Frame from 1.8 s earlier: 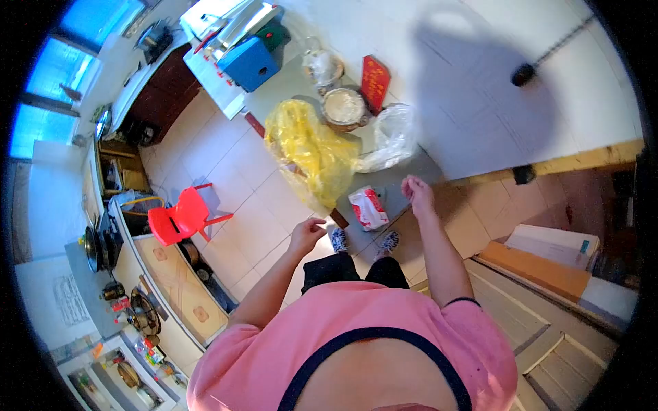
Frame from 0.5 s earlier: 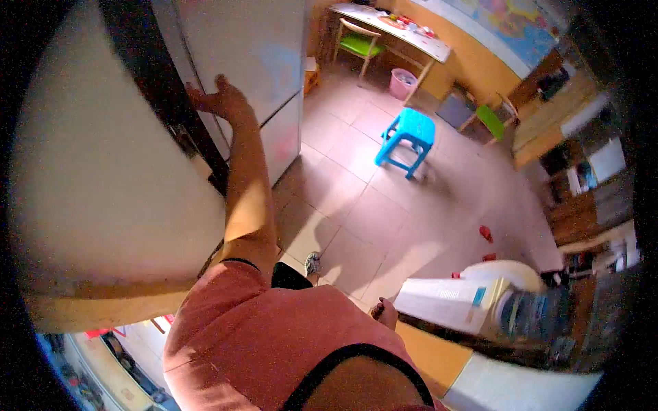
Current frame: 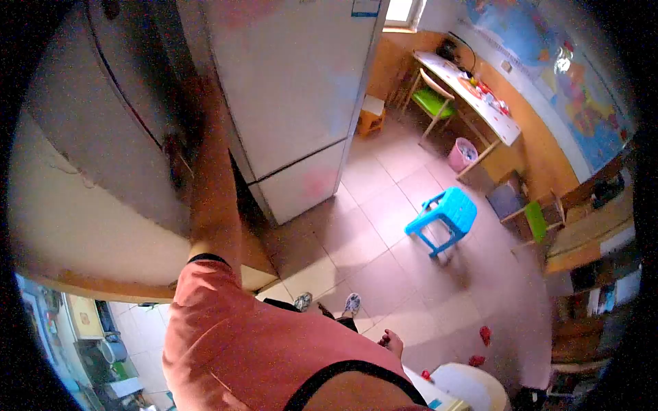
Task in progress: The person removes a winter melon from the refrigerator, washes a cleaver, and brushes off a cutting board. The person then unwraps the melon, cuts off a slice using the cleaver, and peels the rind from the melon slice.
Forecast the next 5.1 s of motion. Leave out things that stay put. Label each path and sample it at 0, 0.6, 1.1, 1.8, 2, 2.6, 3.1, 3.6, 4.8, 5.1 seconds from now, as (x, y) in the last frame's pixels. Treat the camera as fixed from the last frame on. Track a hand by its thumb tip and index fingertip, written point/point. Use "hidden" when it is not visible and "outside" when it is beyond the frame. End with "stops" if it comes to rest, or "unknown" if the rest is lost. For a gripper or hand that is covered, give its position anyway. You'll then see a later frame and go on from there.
white upper refrigerator door: (293, 72) (304, 103) (432, 111) (393, 97) (393, 97) (393, 97) (393, 97) (393, 97) (413, 115) (375, 132)
plastic-wrapped green winter melon: hidden hidden (287, 108) (287, 108) (287, 108) (281, 113) (303, 136) (304, 151) (276, 355) (252, 376)
left hand: (211, 75)/(201, 74) (241, 153)/(232, 150) (406, 229)/(409, 219) (265, 146)/(263, 146) (261, 112)/(258, 115) (266, 105)/(264, 111) (274, 124)/(280, 134) (274, 150)/(286, 152) (294, 385)/(300, 374) (270, 405)/(275, 394)
right hand: (389, 330)/(386, 331) (408, 260)/(405, 263) (443, 200)/(432, 192) (373, 214)/(371, 216) (320, 131)/(318, 133) (310, 101)/(305, 103) (335, 133)/(326, 137) (338, 141)/(334, 139) (478, 164)/(479, 157) (390, 162)/(417, 148)

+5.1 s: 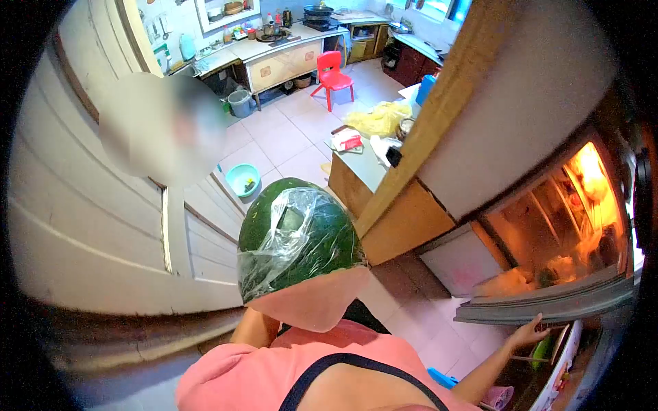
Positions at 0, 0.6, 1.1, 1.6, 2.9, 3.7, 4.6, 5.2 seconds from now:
plastic-wrapped green winter melon: (302, 252) (264, 176) (257, 112) (275, 63) (384, 9) (362, 6) (343, 8) (343, 5)
left hand: (269, 273)/(280, 276) (241, 188)/(252, 193) (236, 114)/(242, 119) (274, 60)/(278, 66) (373, 4)/(378, 7) (352, 3)/(356, 4) (338, 7)/(339, 10) (352, 11)/(349, 15)
right hand: (542, 313)/(550, 328) (372, 254)/(373, 253) (327, 126)/(327, 128) (344, 76)/(344, 79) (397, 7)/(394, 9) (372, 4)/(369, 7) (342, 3)/(341, 6) outside

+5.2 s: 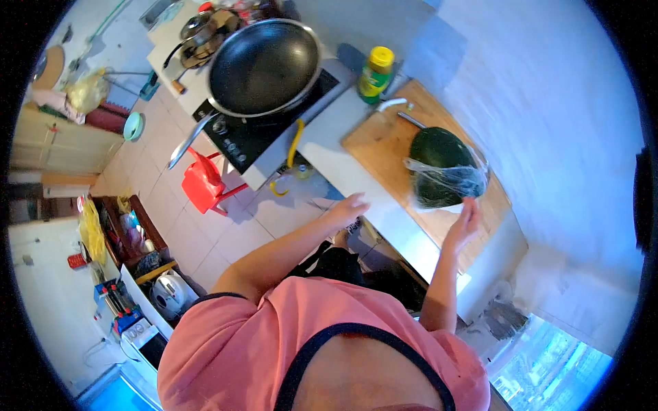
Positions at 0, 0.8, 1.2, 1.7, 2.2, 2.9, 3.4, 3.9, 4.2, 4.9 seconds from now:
cleaver with wooden handle: (185, 79) (185, 79) (185, 79) (185, 79) (184, 73) (143, 36) (141, 7) (158, 2) stops
left hand: (368, 206)/(363, 196) (101, 246)/(104, 239) unknown
right hand: (469, 205)/(466, 200) (157, 229)/(159, 226) (104, 150)/(107, 149) (115, 131)/(118, 131) (184, 93)/(189, 84) (131, 51)/(138, 50) (134, 10)/(139, 9) outside outside outside

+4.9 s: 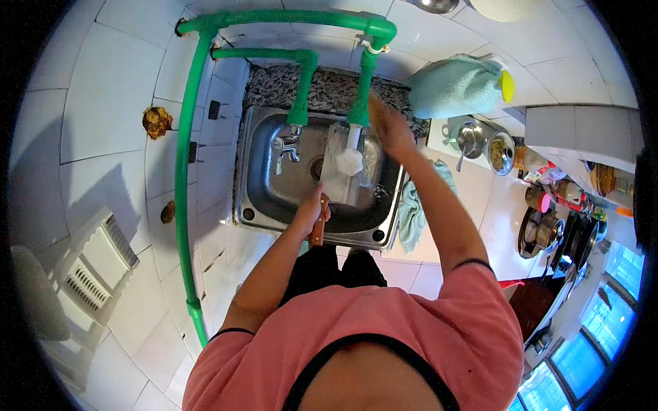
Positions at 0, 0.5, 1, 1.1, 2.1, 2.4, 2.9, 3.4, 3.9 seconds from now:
cleaver with wooden handle: (337, 177) (345, 175) (347, 179) (350, 189) (346, 181) (344, 171) (313, 179) (335, 179) (337, 188)
yellow-brown sponge: (377, 108) (345, 184) (336, 180) (368, 140) (358, 177) (329, 181) (366, 207) (332, 177) (363, 149)
left hand: (320, 181)/(326, 201) (324, 178)/(331, 203) (324, 182)/(328, 209) (328, 186)/(331, 214) (321, 179)/(329, 204) (321, 175)/(333, 202) (311, 178)/(315, 185) (328, 219)/(333, 209) (334, 223)/(334, 215)
right hand: (377, 133)/(374, 113) (360, 196)/(346, 182) (354, 189)/(342, 174) (368, 165)/(361, 149) (370, 193)/(358, 171) (349, 202)/(335, 180) (367, 224)/(361, 206) (344, 195)/(341, 173) (358, 177)/(351, 161)

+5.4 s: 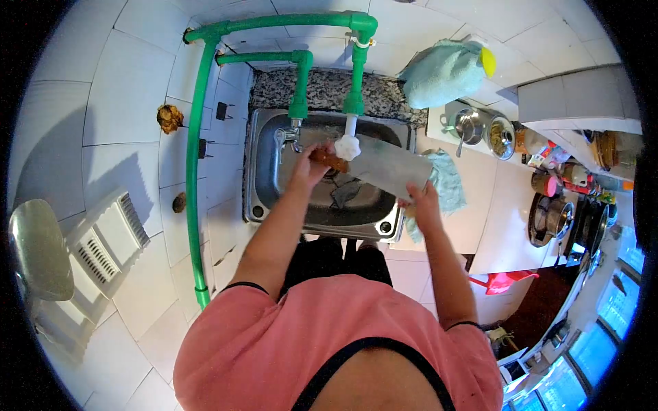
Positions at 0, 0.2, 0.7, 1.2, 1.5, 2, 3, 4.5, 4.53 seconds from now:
cleaver with wooden handle: (380, 166) (380, 170) (391, 179) (385, 188) (400, 190) (396, 199) (365, 166) (346, 178) (345, 179)
yellow-brown sponge: (405, 204) (401, 213) (391, 235) (404, 241) (402, 249) (409, 248) hidden (365, 139) (360, 142)
left hand: (318, 143)/(329, 144) (339, 136)/(348, 138) (349, 139)/(361, 147) (328, 130)/(346, 132) (350, 126)/(359, 139) (338, 134)/(344, 142) (294, 169)/(310, 165) (314, 209)/(317, 178) (316, 210)/(318, 178)
right hand: (408, 184)/(410, 178) (394, 205)/(405, 189) (396, 211)/(403, 199) (405, 220)/(404, 213) (407, 227)/(411, 215) (415, 225)/(410, 219) (408, 155)/(403, 158) (376, 157)/(372, 142) (370, 158)/(366, 145)

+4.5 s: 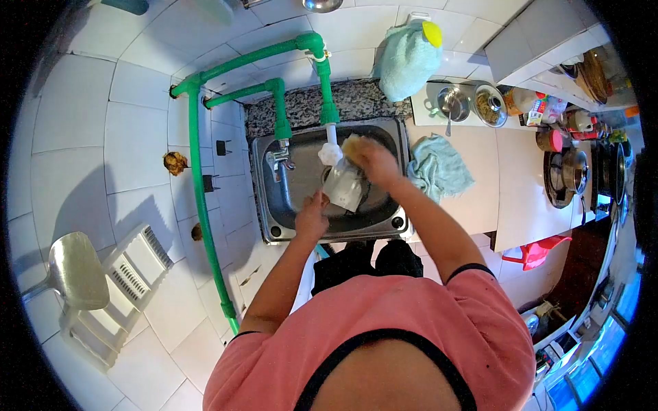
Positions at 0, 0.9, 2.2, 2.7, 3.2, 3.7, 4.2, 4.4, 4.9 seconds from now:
cleaver with wooden handle: (343, 184) (343, 190) (438, 218) (514, 250) (579, 241) (628, 260) (632, 247) (632, 239) (635, 209)
yellow-brown sponge: (353, 147) (358, 99) (358, 99) (358, 99) (358, 99) hidden hidden hidden hidden
white faucet knob: (330, 153) (331, 153) (354, 175) (354, 175) hidden hidden hidden hidden hidden
left hand: (322, 218)/(318, 189) (333, 221)/(326, 199) (429, 237)/(427, 226) (498, 267)/(496, 269) (561, 269)/(560, 263) (618, 272)/(618, 268) (629, 252)/(628, 249) (629, 243)/(627, 243) (630, 217)/(628, 214)
right hand: (362, 159)/(355, 148) (339, 158)/(326, 144) (467, 301)/(469, 296) (504, 321)/(504, 318) (525, 334)/(523, 333) (526, 339)/(524, 339) (610, 284)/(610, 281) (622, 266)/(621, 263) (632, 225)/(631, 222)

